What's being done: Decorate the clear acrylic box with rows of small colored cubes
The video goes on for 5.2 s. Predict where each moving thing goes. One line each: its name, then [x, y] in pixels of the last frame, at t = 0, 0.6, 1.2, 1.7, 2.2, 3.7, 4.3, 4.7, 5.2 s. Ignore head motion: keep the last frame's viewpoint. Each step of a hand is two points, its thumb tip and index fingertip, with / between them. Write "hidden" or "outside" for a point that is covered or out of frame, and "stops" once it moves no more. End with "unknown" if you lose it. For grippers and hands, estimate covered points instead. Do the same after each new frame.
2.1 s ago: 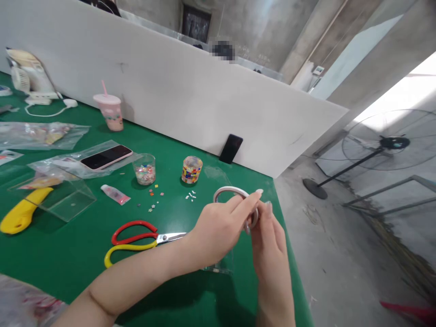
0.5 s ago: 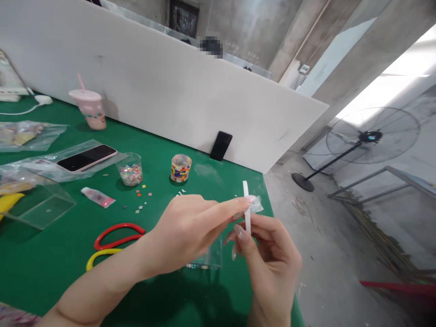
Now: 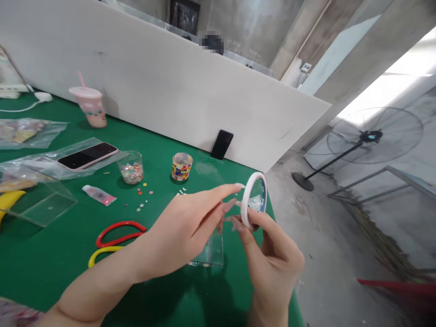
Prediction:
white double-sided tape roll: [254, 200] [258, 200] [252, 208] [244, 210] [246, 215] [267, 234] [265, 244] [256, 238] [256, 239]
left hand: [218, 202]/[244, 197] [225, 205]/[232, 206] [230, 210]/[229, 205] [229, 209]/[234, 205] [245, 192]/[240, 210] [248, 217]/[260, 219] [244, 240]/[260, 245] [245, 248]/[259, 251] [244, 246]/[259, 245]
right hand: [235, 223]/[236, 215] [238, 221]/[231, 214] [239, 218]/[253, 201] [239, 216]/[239, 205] [249, 221]/[252, 216] [257, 235]/[274, 221] [255, 238]/[276, 204] [249, 243]/[282, 195] [249, 244]/[280, 195]

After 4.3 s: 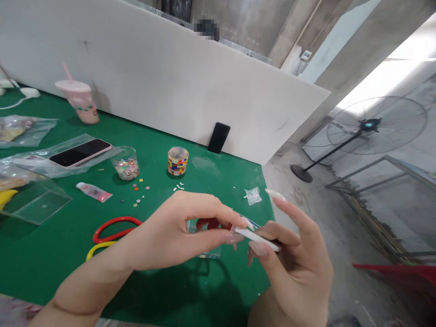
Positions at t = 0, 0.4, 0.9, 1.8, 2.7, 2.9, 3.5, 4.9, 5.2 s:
white double-sided tape roll: [256, 234] [247, 229] [248, 230] [251, 236] [252, 238] [251, 235] [253, 236] [241, 232] [238, 237]
left hand: [235, 231]/[250, 236] [236, 239]/[250, 242] [235, 238]/[251, 236] [225, 237]/[251, 241] [227, 237]/[251, 242] [224, 232]/[246, 237] [230, 228]/[243, 231] [235, 213]/[245, 207] [241, 216]/[242, 210]
right hand: [247, 230]/[267, 194] [241, 235]/[273, 184] [241, 235]/[272, 185] [240, 233]/[259, 188] [239, 235]/[255, 189] [237, 232]/[256, 188] [231, 235]/[256, 186] [242, 220]/[258, 201] [244, 224]/[256, 218]

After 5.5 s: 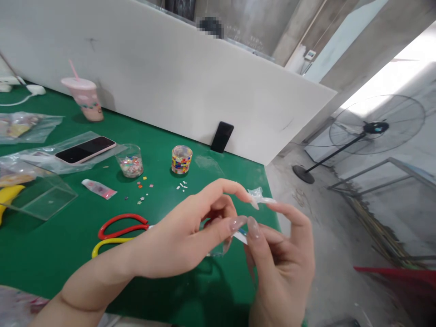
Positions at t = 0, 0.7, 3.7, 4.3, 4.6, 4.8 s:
white double-sided tape roll: [244, 235] [239, 209] [230, 186] [237, 190] stops
short strip of white tape: hidden hidden [240, 204] [250, 209] [251, 207] [253, 206]
left hand: [241, 218]/[252, 208] [224, 213]/[250, 215] [239, 197]/[247, 197] [249, 208]/[257, 208] [240, 204]/[254, 202] [246, 209]/[261, 193]
right hand: [248, 220]/[258, 210] [236, 232]/[260, 193] [225, 177]/[229, 172] [245, 221]/[244, 210] [240, 216]/[246, 212] [244, 214]/[246, 211]

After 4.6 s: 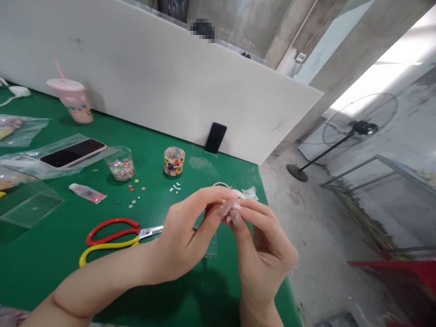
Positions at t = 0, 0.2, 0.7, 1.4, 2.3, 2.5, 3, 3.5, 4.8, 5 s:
short strip of white tape: [236, 207] [238, 206] [233, 213] [230, 217] [231, 213] [231, 218] [236, 219] [240, 211] stops
left hand: [225, 204]/[238, 202] [231, 210]/[243, 193] [223, 205]/[241, 195] [222, 207]/[233, 212] [230, 209]/[239, 195] [228, 207]/[240, 195] [231, 206]/[236, 199] [232, 207]/[240, 204] [240, 215]/[248, 193] [237, 217]/[251, 205]
right hand: [227, 217]/[230, 212] [231, 215]/[230, 211] [247, 211]/[237, 230] [230, 211]/[230, 243] [231, 210]/[229, 238] [232, 213]/[232, 245] [259, 212]/[236, 237] [247, 210]/[243, 214] [237, 223]/[232, 201] [231, 222]/[234, 194]

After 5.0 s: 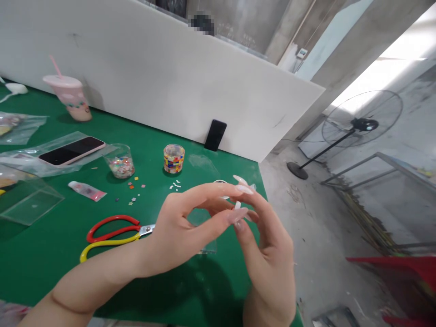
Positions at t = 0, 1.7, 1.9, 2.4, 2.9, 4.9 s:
short strip of white tape: [237, 206] [246, 229] [241, 229] [233, 233] [229, 232] [232, 240]
left hand: [236, 213]/[250, 200] [215, 231]/[209, 233] [227, 238]/[229, 253] [210, 235]/[206, 268] [211, 246]/[208, 272] [205, 248]/[211, 281]
right hand: [230, 217]/[233, 189] [255, 228]/[236, 241] [246, 233]/[234, 242] [240, 227]/[224, 235] [236, 229]/[219, 235] unknown

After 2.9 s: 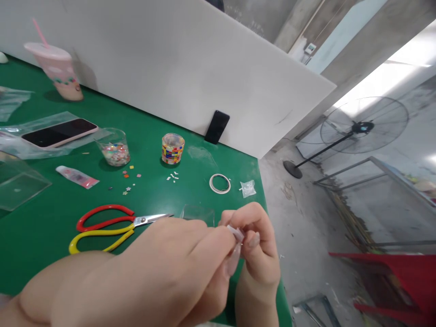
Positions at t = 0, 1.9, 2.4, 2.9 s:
left hand: [217, 248]/[210, 273] [210, 250]/[213, 284] [215, 247]/[208, 280] [206, 237]/[201, 273]

